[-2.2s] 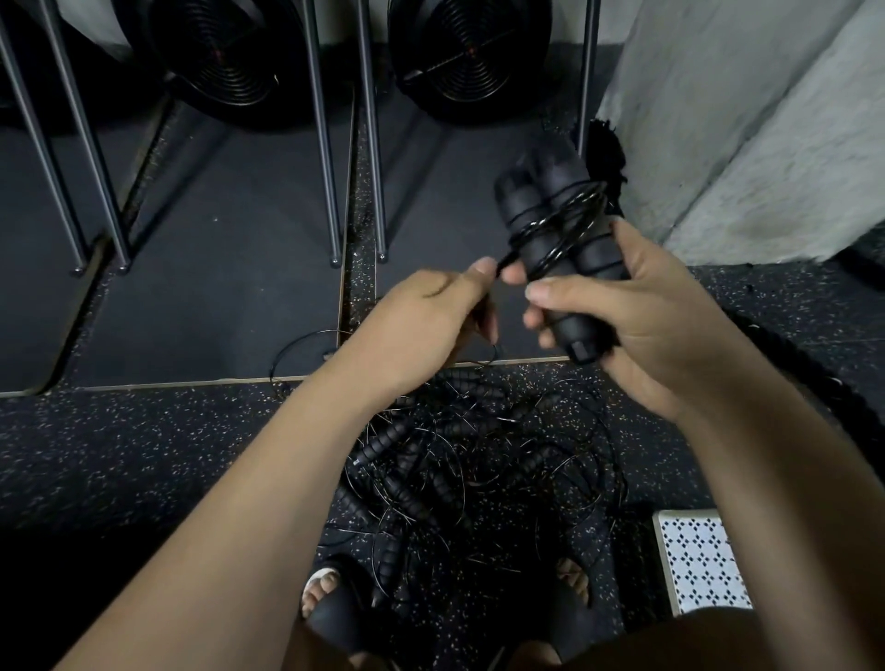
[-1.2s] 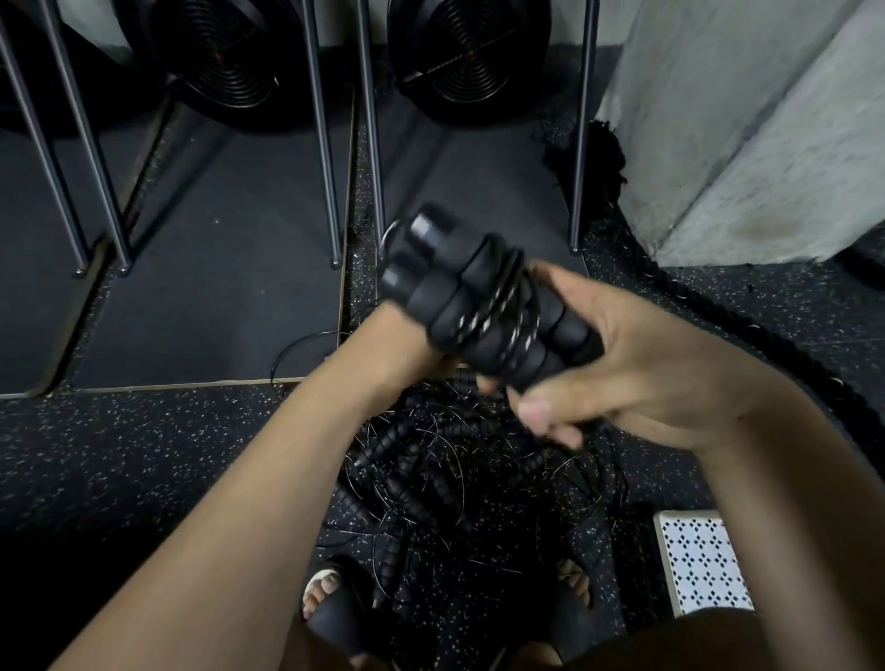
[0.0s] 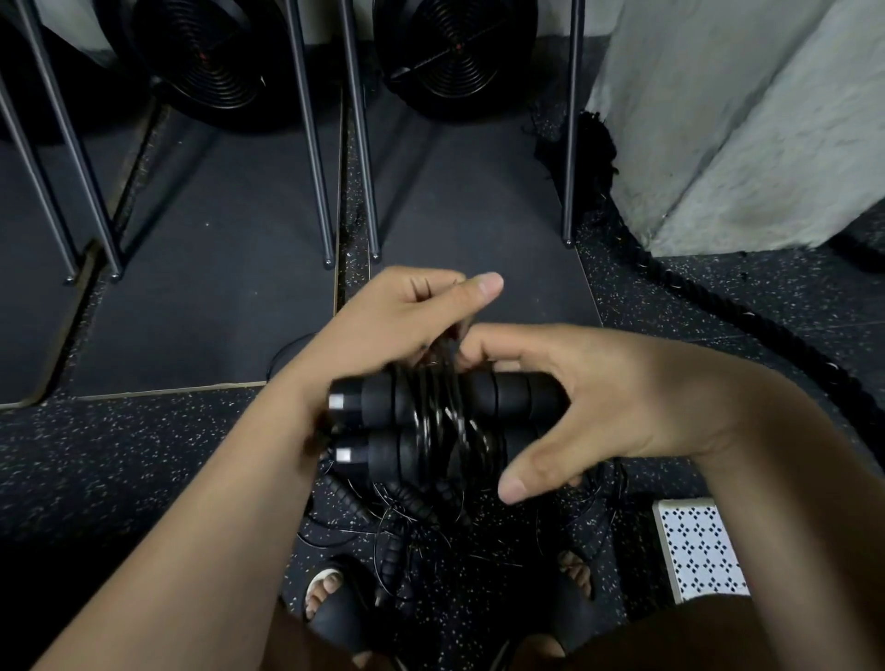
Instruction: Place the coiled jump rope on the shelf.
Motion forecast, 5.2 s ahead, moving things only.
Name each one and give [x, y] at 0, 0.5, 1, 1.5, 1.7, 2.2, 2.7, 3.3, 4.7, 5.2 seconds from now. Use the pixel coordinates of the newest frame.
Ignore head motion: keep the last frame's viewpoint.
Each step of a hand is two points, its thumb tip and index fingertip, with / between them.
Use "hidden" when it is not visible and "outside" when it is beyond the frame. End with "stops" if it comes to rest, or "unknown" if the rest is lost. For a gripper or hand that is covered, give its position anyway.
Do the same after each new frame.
black jump rope with foam handles: [442, 422] [519, 221] [501, 321] [464, 379] [498, 239] [529, 263] [454, 384] [476, 218] [560, 225] [546, 222]
left hand: [492, 284]/[441, 338] [488, 265]/[482, 340] [489, 302]/[445, 339] [476, 322]/[445, 366] [462, 279]/[470, 328] [511, 339]/[490, 374] [486, 355]/[464, 344] [462, 268]/[469, 304] [481, 299]/[496, 329] [473, 298]/[500, 301]
right hand: [504, 484]/[463, 395] [514, 284]/[548, 227] [508, 370]/[528, 314] [529, 452]/[488, 363] [536, 301]/[513, 254] [546, 274]/[562, 253] [485, 394]/[485, 364] [515, 259]/[471, 252] [535, 259]/[538, 232] [505, 259]/[554, 204]

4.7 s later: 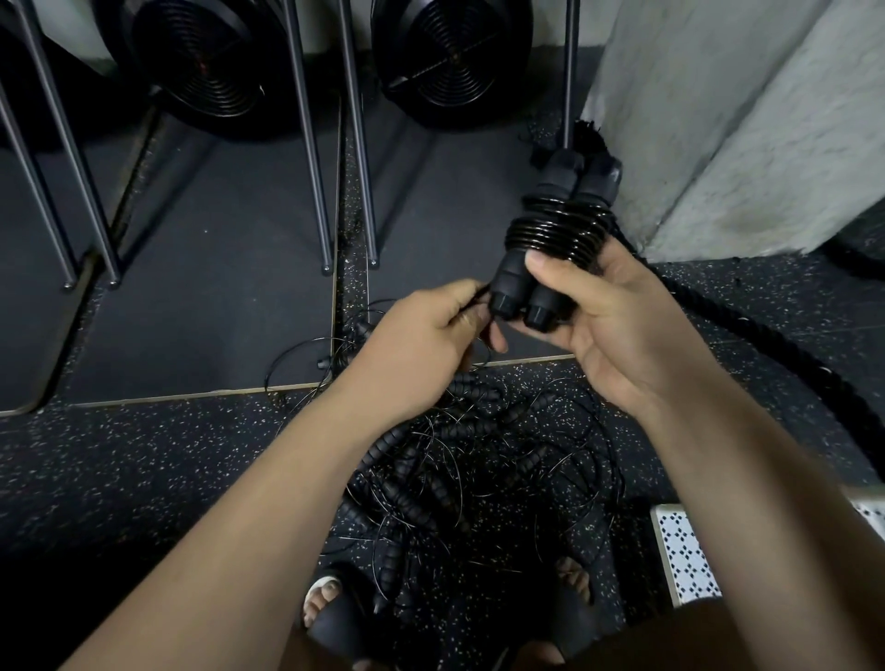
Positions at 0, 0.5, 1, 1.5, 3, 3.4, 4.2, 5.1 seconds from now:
black jump rope with foam handles: [556, 235] [543, 232] [500, 241] [471, 256] [425, 280] [462, 279] hidden hidden
left hand: [480, 307]/[494, 337] [471, 306]/[498, 309] [439, 294]/[462, 290] [421, 263]/[452, 268] [401, 204]/[407, 243] [439, 169]/[434, 217] unknown
right hand: [532, 268]/[535, 242] [502, 269]/[550, 215] [487, 292]/[525, 257] [470, 303]/[474, 261] [467, 295]/[441, 328] [506, 281]/[483, 303] unknown

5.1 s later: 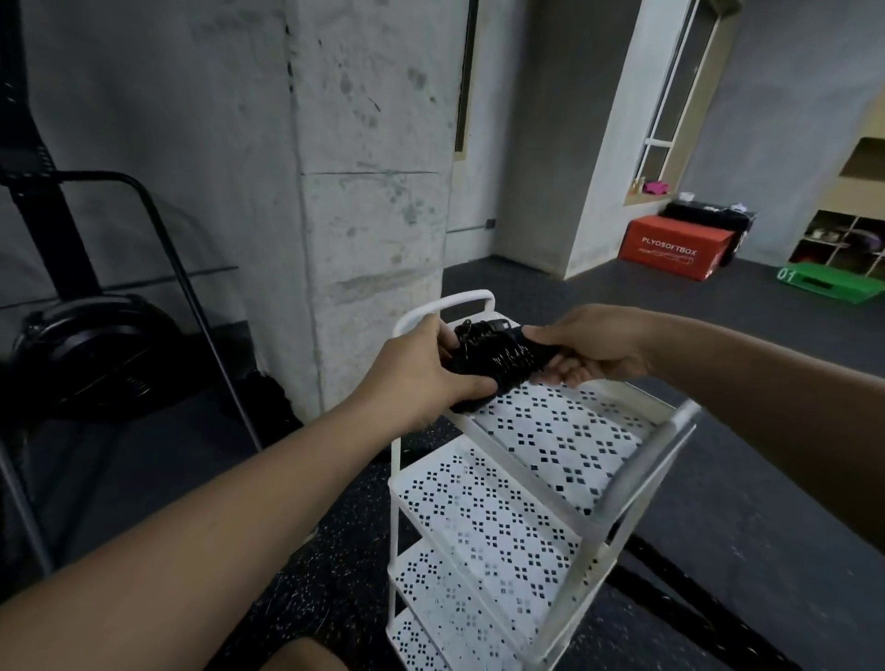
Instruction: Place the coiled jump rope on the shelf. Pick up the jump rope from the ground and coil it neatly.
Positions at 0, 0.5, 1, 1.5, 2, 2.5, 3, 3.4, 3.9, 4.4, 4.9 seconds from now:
black jump rope with foam handles: hidden hidden hidden hidden hidden [279, 661] [279, 661] [277, 663] [265, 637] [201, 551] [89, 515]
left hand: [497, 384]/[459, 349] [506, 406]/[468, 370] [478, 377]/[459, 345] [369, 406]/[362, 379] [219, 560]/[216, 550] outside outside/[270, 668] outside/[259, 668] [261, 655]/[258, 630] [199, 572]/[197, 541] [101, 538]/[78, 539]
right hand: [524, 333]/[531, 368] [523, 350]/[544, 374] [532, 365]/[538, 353] [397, 334]/[412, 325] [225, 523]/[251, 526] [278, 638]/[278, 644] outside [286, 666]/outside [263, 627]/[272, 635] [208, 540]/[211, 544] [92, 497]/[98, 500]

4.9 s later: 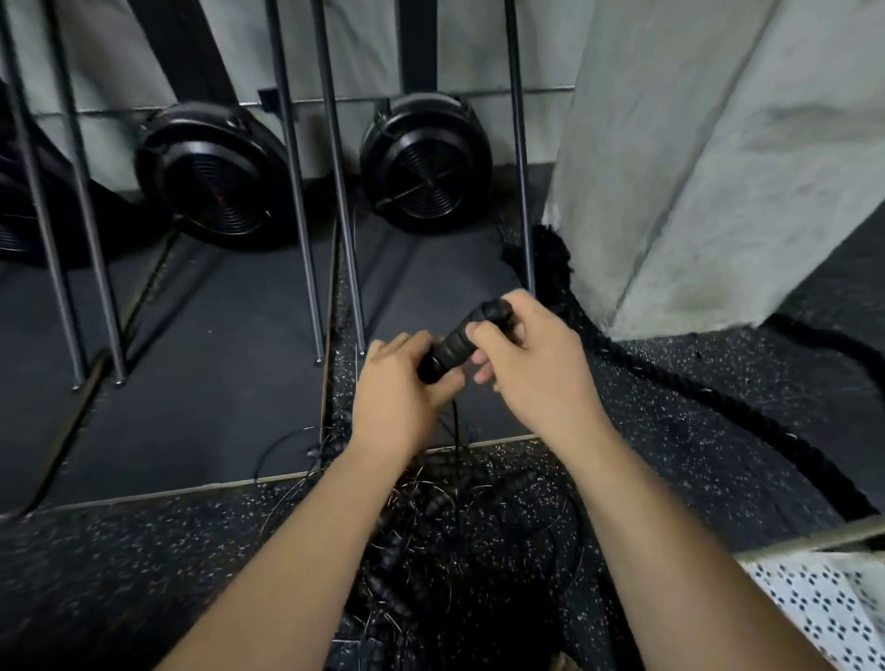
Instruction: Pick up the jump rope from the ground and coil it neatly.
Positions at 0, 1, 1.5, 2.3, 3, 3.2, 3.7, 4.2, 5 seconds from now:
black jump rope with foam handles: [460, 343] [460, 371] [485, 342] [473, 375] [530, 327] [548, 324] [483, 381] [455, 380] [553, 325]
left hand: [459, 373]/[441, 364] [413, 339]/[433, 340] [416, 351]/[452, 378] [398, 353]/[416, 357] [456, 430]/[480, 413] [490, 448]/[485, 436] [425, 368]/[414, 371] [372, 337]/[367, 347] [466, 418]/[464, 436]
right hand: [479, 326]/[484, 333] [415, 420]/[422, 377] [436, 360]/[442, 368] [444, 410]/[438, 388] [481, 330]/[486, 340] [499, 320]/[500, 329] [458, 414]/[451, 395] [433, 414]/[442, 411] [501, 332]/[502, 323]

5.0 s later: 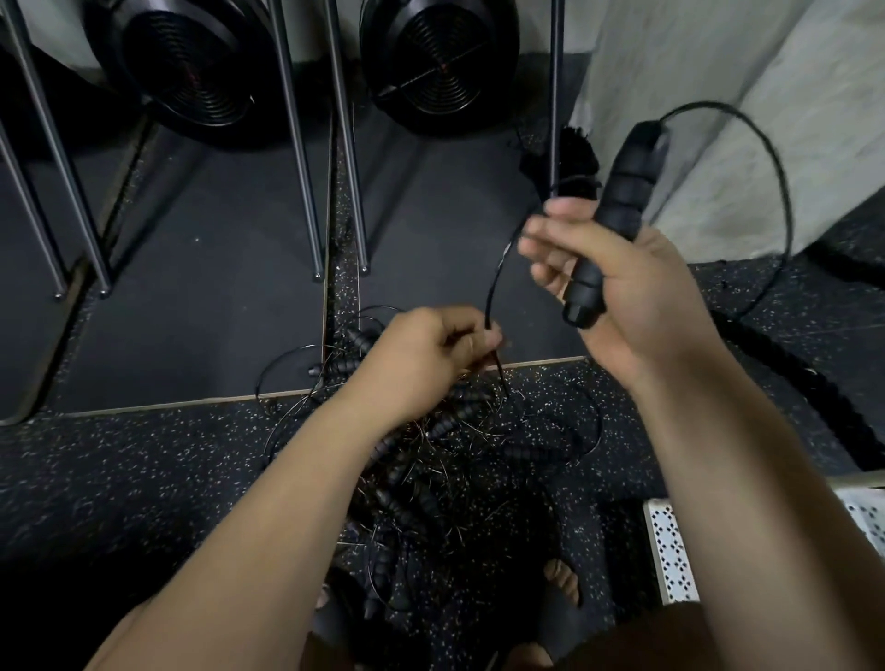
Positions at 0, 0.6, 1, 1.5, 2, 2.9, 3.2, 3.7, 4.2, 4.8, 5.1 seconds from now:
black jump rope with foam handles: [615, 224] [475, 322] [548, 249] [591, 249] [501, 305] [601, 230] [534, 291] [513, 286] [606, 224] [509, 311] [505, 309]
left hand: [493, 337]/[489, 358] [366, 234]/[381, 253] [459, 283]/[483, 299] [497, 339]/[500, 352] [400, 254]/[409, 260] [509, 355]/[517, 352] [468, 287]/[469, 298] [395, 265]/[411, 269] [492, 384]/[515, 377] [448, 282]/[452, 288] [401, 256]/[401, 278]
right hand: [550, 231]/[551, 219] [448, 371]/[446, 352] [491, 271]/[496, 259] [538, 261]/[540, 250] [479, 355]/[476, 334] [539, 236]/[545, 223] [510, 341]/[498, 312] [479, 338]/[484, 315] [540, 230]/[553, 219] [481, 357]/[475, 328] [475, 359]/[479, 338]

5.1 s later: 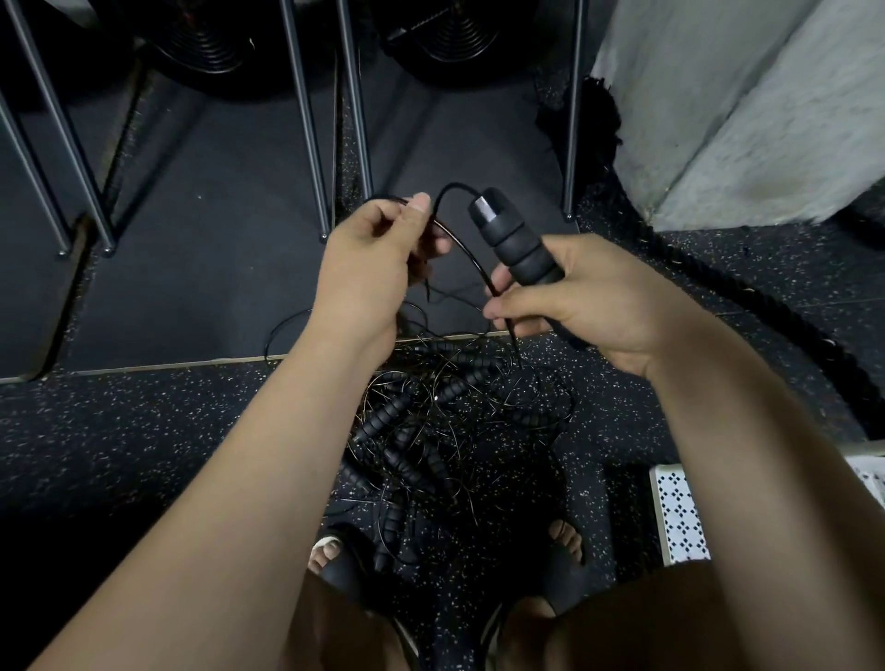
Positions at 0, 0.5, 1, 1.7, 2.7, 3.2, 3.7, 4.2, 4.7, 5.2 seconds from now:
black jump rope with foam handles: [528, 260] [636, 183] [542, 257] [536, 238] [533, 256] [544, 232] [657, 159] [527, 255] [583, 193] [681, 158]
left hand: [418, 202]/[418, 226] [522, 323]/[537, 324] [473, 251]/[484, 253] [446, 206]/[456, 207] [483, 243]/[484, 267] [448, 216]/[461, 229] [508, 326]/[524, 329] [455, 219]/[465, 212] [464, 259]/[502, 248] [515, 347]/[537, 345]
right hand: [495, 313]/[499, 292] [567, 184]/[586, 172] [509, 305]/[502, 272] [493, 278]/[509, 273] [510, 309]/[500, 284] [497, 277]/[506, 258] [579, 167]/[584, 153] [493, 305]/[487, 277] [515, 229]/[524, 207] [599, 163]/[627, 147]

